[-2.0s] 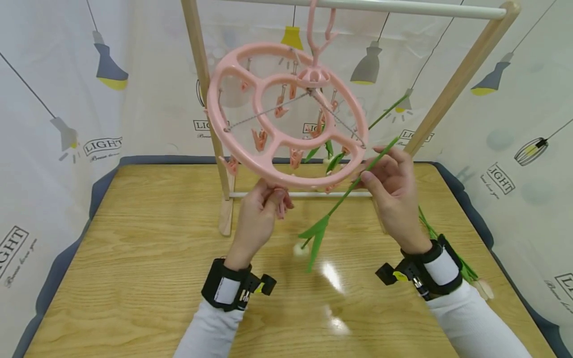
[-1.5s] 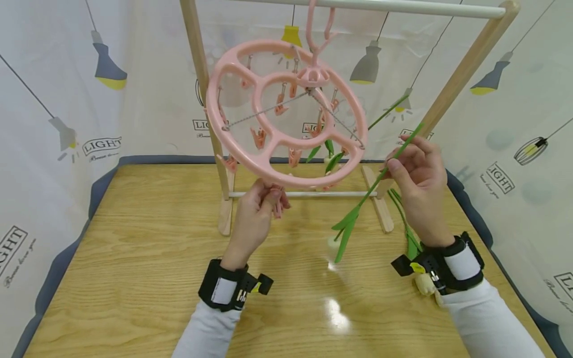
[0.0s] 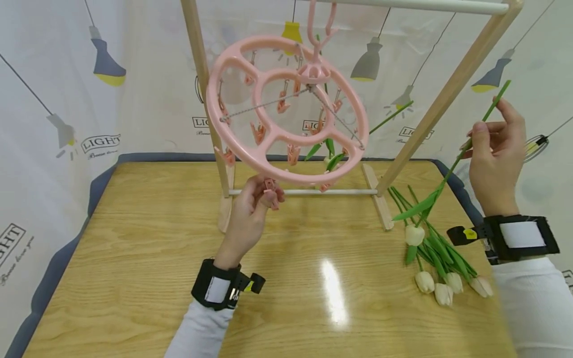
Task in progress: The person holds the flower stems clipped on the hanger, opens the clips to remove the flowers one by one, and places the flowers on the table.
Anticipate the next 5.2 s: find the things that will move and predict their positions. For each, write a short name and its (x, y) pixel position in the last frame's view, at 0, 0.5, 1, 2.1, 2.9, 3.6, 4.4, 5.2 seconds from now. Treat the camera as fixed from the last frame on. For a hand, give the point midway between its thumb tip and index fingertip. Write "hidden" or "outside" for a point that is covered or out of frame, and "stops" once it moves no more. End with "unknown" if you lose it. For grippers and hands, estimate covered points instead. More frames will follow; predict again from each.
white tulip: (454, 166) (476, 164) (480, 175) (443, 190) (418, 202) (428, 224) (449, 240) (449, 240)
right hand: (476, 115) (494, 108) (485, 123) (430, 171) (407, 193) (398, 204) unknown

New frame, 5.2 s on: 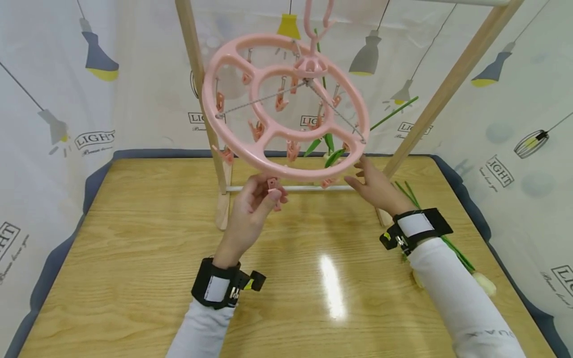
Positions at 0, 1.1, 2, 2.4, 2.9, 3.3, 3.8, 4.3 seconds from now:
yellow tulip: (364, 133) (364, 133) (372, 149) (373, 153) (370, 161) (356, 169) (332, 180) (324, 179)
left hand: (281, 184) (276, 178) (292, 190) (303, 190) (311, 199) (315, 200) (305, 194) (296, 189)
right hand: (347, 163) (342, 154) (342, 156) (342, 155) (336, 169) (321, 176) (302, 186) (290, 187)

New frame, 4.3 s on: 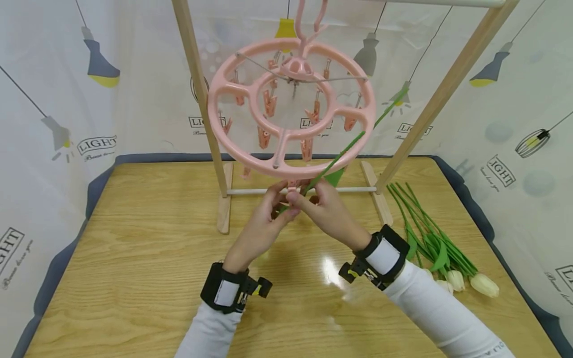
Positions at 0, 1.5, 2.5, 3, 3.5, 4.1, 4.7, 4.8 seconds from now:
yellow tulip: (315, 181) (294, 185) (296, 188) (296, 189) (298, 190) (297, 191) (296, 194) (295, 196)
left hand: (295, 191) (276, 184) (287, 184) (286, 181) (288, 180) (286, 180) stops
right hand: (289, 189) (335, 165) (331, 171) (329, 167) (329, 166) (328, 167) stops

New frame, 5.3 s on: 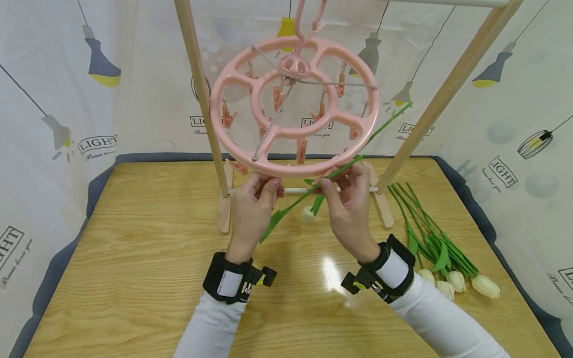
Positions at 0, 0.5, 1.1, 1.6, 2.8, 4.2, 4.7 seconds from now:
yellow tulip: (303, 198) (320, 192) (351, 186) (388, 172) (466, 176) (461, 190) (446, 204)
right hand: (326, 172) (338, 163) (366, 148) (406, 131) (478, 118) (440, 161) (429, 185)

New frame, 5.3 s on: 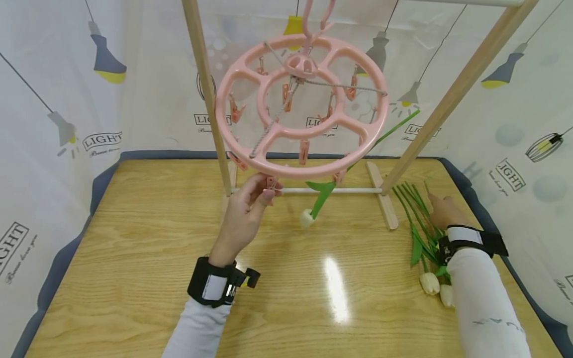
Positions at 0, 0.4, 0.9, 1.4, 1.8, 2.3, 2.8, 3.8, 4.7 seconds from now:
yellow tulip: (442, 221) (440, 225) (441, 225) hidden hidden hidden hidden (451, 241) (451, 241)
white tulip: (359, 157) (359, 157) (359, 157) (359, 157) (359, 157) (359, 157) (365, 165) (342, 181) (319, 182)
left hand: (278, 182) (278, 182) (278, 182) (280, 180) (275, 177) (271, 176) (269, 175) (287, 184) (297, 183)
right hand: (425, 203) (420, 207) (421, 206) (409, 200) (372, 190) (349, 162) (337, 172) (312, 184) (294, 181)

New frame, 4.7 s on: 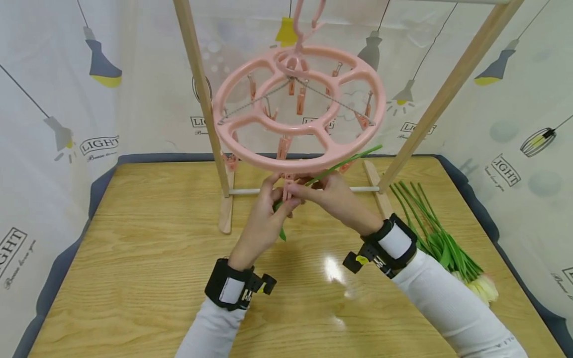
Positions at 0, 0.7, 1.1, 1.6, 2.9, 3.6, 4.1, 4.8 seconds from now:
white tulip: (313, 181) (304, 182) (307, 183) (315, 184) (309, 187) (312, 187) (317, 193) (350, 189)
left hand: (293, 182) (283, 179) (288, 180) (292, 183) (287, 182) (284, 183) (280, 183) (275, 179)
right hand: (289, 181) (334, 172) (335, 166) (338, 157) (321, 167) (321, 170) (324, 178) (358, 167)

